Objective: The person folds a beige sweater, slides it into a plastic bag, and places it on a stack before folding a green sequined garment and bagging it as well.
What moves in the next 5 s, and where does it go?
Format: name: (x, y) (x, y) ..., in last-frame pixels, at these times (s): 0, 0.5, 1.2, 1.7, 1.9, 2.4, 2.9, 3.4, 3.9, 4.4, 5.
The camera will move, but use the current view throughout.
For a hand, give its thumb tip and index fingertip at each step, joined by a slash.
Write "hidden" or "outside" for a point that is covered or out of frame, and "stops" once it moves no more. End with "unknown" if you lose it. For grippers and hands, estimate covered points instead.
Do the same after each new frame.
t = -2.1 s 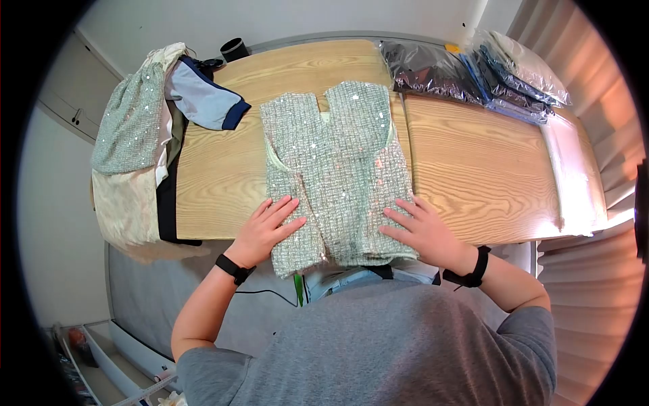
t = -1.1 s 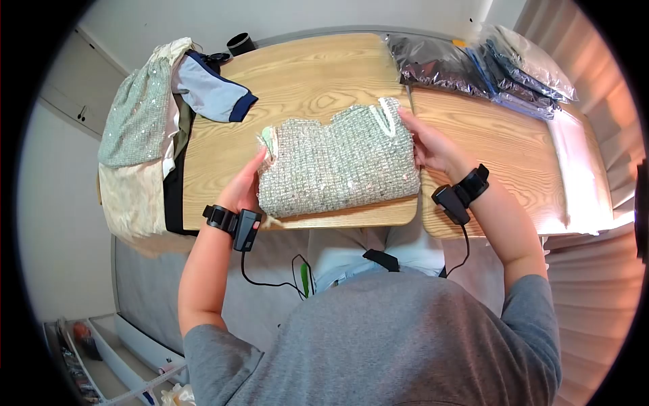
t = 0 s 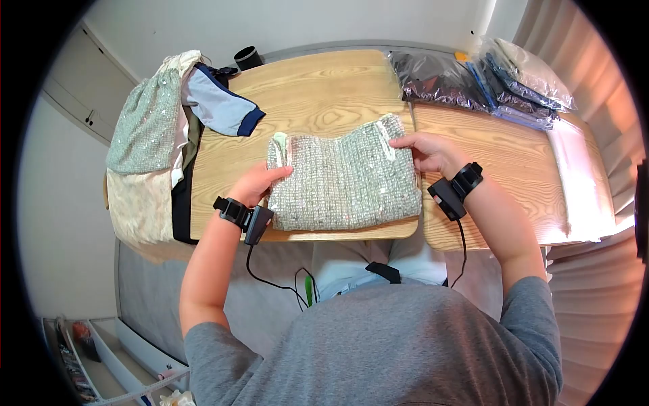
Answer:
green sequined tweed jacket: (344, 179) (349, 178) (360, 174) (378, 168) (377, 168) (378, 170) (379, 171) (370, 173) (358, 174) (358, 174) (367, 175)
clear plastic bag: hidden hidden hidden hidden (590, 181) (586, 184) (589, 181) (554, 159) (351, 173) (366, 181) (321, 188)
left hand: (289, 162)/(292, 161) (269, 200)/(281, 185) (330, 233)/(326, 196) (335, 240)/(337, 199) (335, 238)/(334, 199) (336, 236)/(334, 199) (338, 235)/(334, 199) (335, 236)/(329, 193) (298, 201)/(298, 172) (293, 178)/(292, 161) (245, 173)/(239, 155)
right hand: (389, 137)/(386, 140) (435, 169)/(422, 158) (411, 213)/(408, 176) (536, 172)/(537, 165) (566, 187)/(568, 186) (575, 197)/(577, 200) (594, 193)/(591, 190) (540, 163)/(529, 163) (303, 215)/(306, 209) (439, 152)/(437, 145) (428, 157)/(425, 145)

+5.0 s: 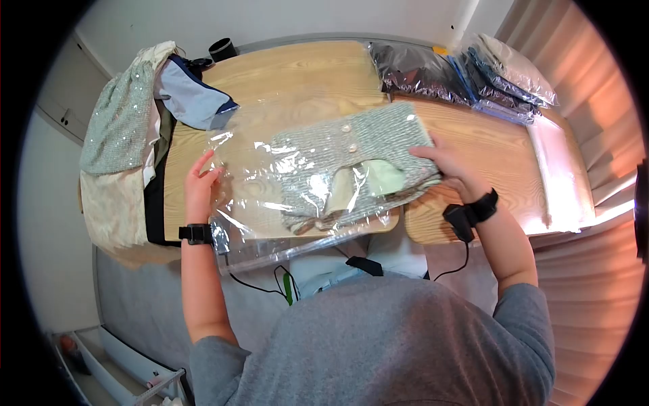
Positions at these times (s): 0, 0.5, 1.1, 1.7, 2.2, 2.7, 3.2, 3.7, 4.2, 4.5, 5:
green sequined tweed jacket: (355, 164) (456, 187) (466, 186) (463, 186) (462, 185) (471, 188) (480, 192) (482, 192) (496, 168) (497, 156) (499, 145)
clear plastic bag: (299, 181) (306, 160) (324, 155) stops
left hand: (221, 167)/(214, 148) (236, 148)/(235, 132) (318, 200)/(326, 172) (414, 196)/(420, 198) (411, 199)/(412, 213) (413, 176)/(408, 184) (424, 173)/(420, 175) (431, 179)/(423, 168) (457, 182)/(448, 149) (458, 193)/(458, 146) (460, 201)/(459, 151)
right hand: (412, 147)/(408, 135) (499, 189)/(498, 180) (425, 215)/(423, 189) (439, 206)/(435, 181) (420, 231)/(418, 198) (507, 189)/(519, 179) (506, 195)/(498, 193) (504, 201)/(493, 189) (479, 201)/(490, 166) (464, 192)/(486, 155) (468, 179)/(474, 153)

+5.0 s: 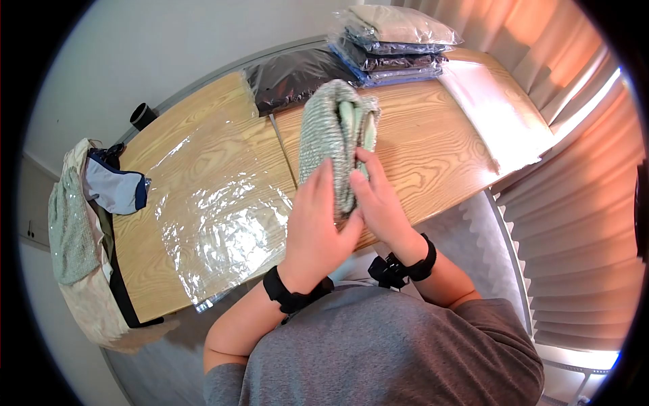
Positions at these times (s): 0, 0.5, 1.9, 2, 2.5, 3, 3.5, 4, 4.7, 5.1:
green sequined tweed jacket: (338, 140) (324, 160) (287, 206) (268, 229) (254, 240) (268, 231) (264, 240) (237, 232) (196, 206) (187, 193)
clear plastic bag: (221, 203) (221, 203) (204, 212) (204, 214) (204, 216) (202, 203) (202, 202) (193, 212) (173, 197) (169, 190)
left hand: (348, 208)/(323, 158) (344, 256)/(350, 202) (213, 255)/(202, 227) (203, 252)/(195, 221) (197, 258)/(187, 208) (217, 244)/(192, 208) (213, 257)/(196, 210) (215, 270)/(199, 220) (212, 282)/(224, 240) (218, 282)/(232, 242)
right hand: (350, 179)/(351, 147) (350, 169)/(347, 150) (331, 240)/(324, 207) (313, 254)/(301, 230) (289, 251)/(275, 226) (281, 217)/(270, 200) (272, 238)/(260, 214) (256, 233)/(242, 206) (208, 211)/(210, 193) (210, 210)/(199, 181)

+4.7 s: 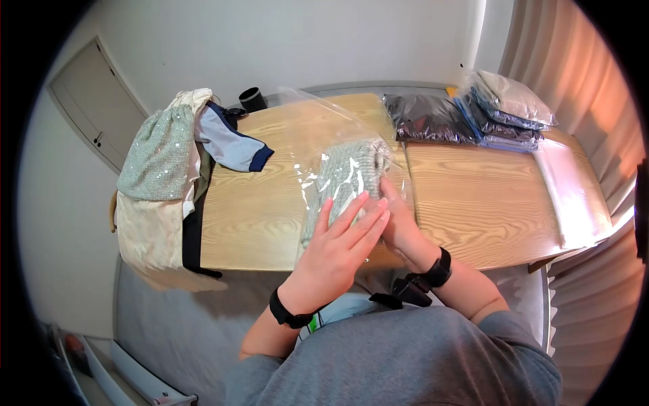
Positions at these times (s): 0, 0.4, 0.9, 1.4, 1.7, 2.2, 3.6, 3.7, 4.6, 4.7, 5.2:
green sequined tweed jacket: (347, 185) (347, 171) (343, 187) (345, 197) (352, 202) (350, 208) (366, 207) (366, 209) (349, 191) (342, 185) (334, 164)
clear plastic bag: (340, 167) (338, 161) (342, 192) (345, 202) (352, 200) (350, 206) (360, 206) (361, 208) (351, 200) (347, 197) (344, 192)
left hand: (349, 246)/(387, 213) (352, 248)/(390, 218) (337, 252)/(364, 223) (341, 261)/(368, 237) (344, 263)/(372, 241) (291, 170)/(295, 181) (315, 221)/(321, 231) (314, 222)/(320, 231) (369, 280)/(368, 250) stops
right hand: (362, 192)/(359, 180) (362, 192)/(361, 166) (349, 186)/(351, 175) (387, 190)/(379, 176) (393, 193)/(392, 187) (388, 193)/(387, 189) (347, 253)/(345, 212) (352, 251)/(350, 216) (353, 224)/(338, 202) (349, 219)/(333, 197) (337, 196)/(324, 171)

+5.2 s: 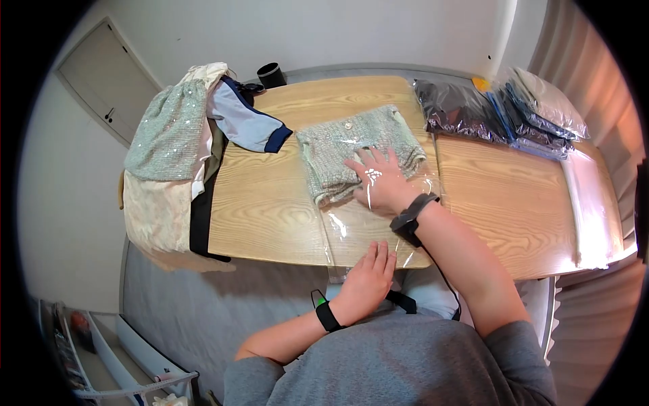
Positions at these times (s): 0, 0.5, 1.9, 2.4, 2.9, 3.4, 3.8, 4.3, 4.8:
clear plastic bag: (369, 185) (368, 188) (358, 189) (357, 190) (356, 186) (359, 186) (360, 187) stops
left hand: (388, 280)/(391, 250) (385, 279)/(398, 257) (331, 239)/(326, 241) (336, 247)/(332, 248) (343, 257)/(336, 260) (344, 253)/(337, 258) (348, 257)/(340, 260) (357, 256)/(350, 257) (361, 255)/(355, 256)
right hand: (360, 187)/(348, 159) (330, 200)/(315, 173) (317, 170)/(318, 162) (309, 173)/(302, 149) (301, 177)/(298, 159) (356, 160)/(365, 136) (367, 152)/(376, 126) (367, 149)/(385, 122) (384, 138)/(388, 125)

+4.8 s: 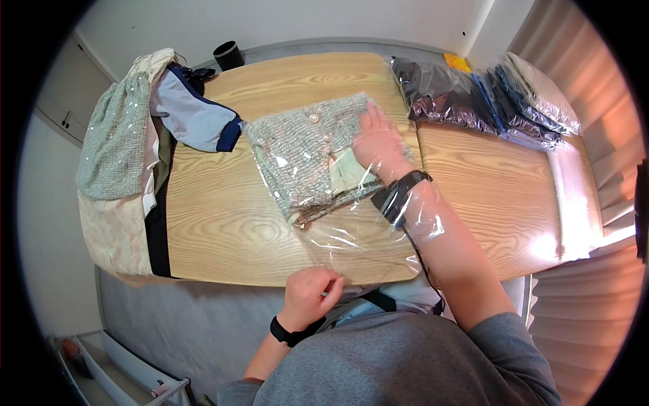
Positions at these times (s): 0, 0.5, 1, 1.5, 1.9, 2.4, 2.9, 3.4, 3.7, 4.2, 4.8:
green sequined tweed jacket: (327, 154) (326, 158) (328, 162) (332, 170) (332, 169) (335, 186) (334, 191) (337, 214) (336, 215) (333, 211) (325, 207)
clear plastic bag: (340, 191) (341, 194) (341, 203) (346, 220) (346, 217) (345, 233) (341, 226) (340, 220) (339, 215) (335, 210) (329, 208)
left hand: (342, 277)/(336, 280) (333, 281)/(325, 285) (322, 299)/(311, 301) (270, 220)/(278, 240) (286, 223)/(282, 237) (253, 258)/(254, 237) (270, 263)/(279, 252) (261, 261)/(277, 268) (257, 252)/(269, 266) (259, 246)/(265, 263) (269, 243)/(262, 222)
right hand: (359, 128)/(363, 112) (330, 157)/(337, 129) (308, 231)/(306, 187) (419, 165)/(419, 175) (404, 185)/(410, 191) (438, 224)/(425, 200) (421, 236)/(406, 227) (426, 216)/(416, 226) (425, 204)/(419, 219) (403, 225)/(413, 202) (335, 233)/(336, 197)

